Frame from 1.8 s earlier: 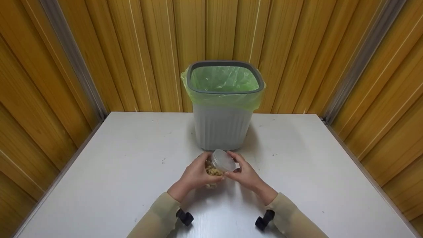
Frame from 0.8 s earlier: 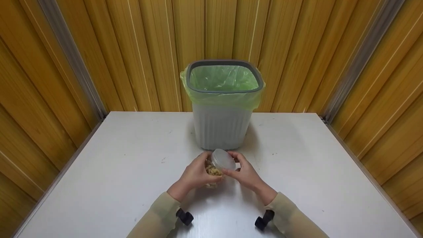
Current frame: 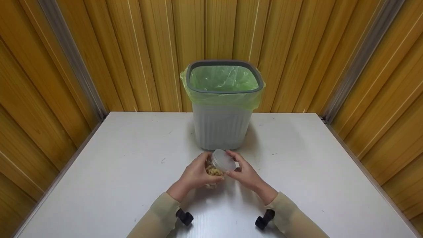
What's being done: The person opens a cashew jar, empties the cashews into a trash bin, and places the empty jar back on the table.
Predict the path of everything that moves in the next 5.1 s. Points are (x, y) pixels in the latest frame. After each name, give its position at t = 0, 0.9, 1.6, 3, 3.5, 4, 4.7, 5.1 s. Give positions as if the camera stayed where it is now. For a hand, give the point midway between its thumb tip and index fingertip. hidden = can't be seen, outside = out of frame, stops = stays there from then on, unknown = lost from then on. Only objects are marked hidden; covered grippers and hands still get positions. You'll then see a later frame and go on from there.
round translucent jar lid: (223, 160) (224, 160) (224, 160) (226, 160) (228, 159) (234, 155) (244, 155) (255, 157)
right hand: (230, 164) (228, 164) (229, 165) (231, 164) (233, 162) (238, 158) (249, 158) (259, 158)

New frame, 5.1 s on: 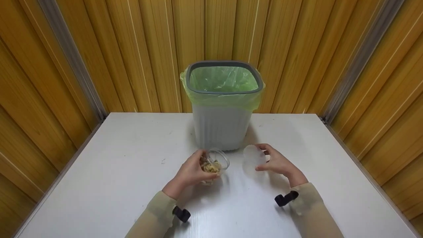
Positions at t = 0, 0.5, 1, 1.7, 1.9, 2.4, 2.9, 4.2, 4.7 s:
clear plastic jar: (213, 166) (214, 166) (213, 166) (213, 166) (213, 166) (213, 166) (213, 166) (207, 155) (200, 147)
round translucent jar lid: (254, 157) (260, 163) stops
left hand: (217, 167) (217, 167) (218, 167) (218, 166) (218, 166) (217, 167) (217, 168) (211, 155) (205, 147)
right hand: (259, 159) (265, 164) (265, 166) (265, 169) (265, 169) (265, 168) (264, 165) (277, 114) (274, 92)

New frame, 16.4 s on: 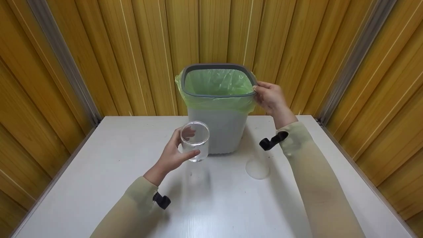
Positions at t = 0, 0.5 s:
clear plastic jar: (195, 141) (206, 152)
left hand: (199, 141) (210, 154)

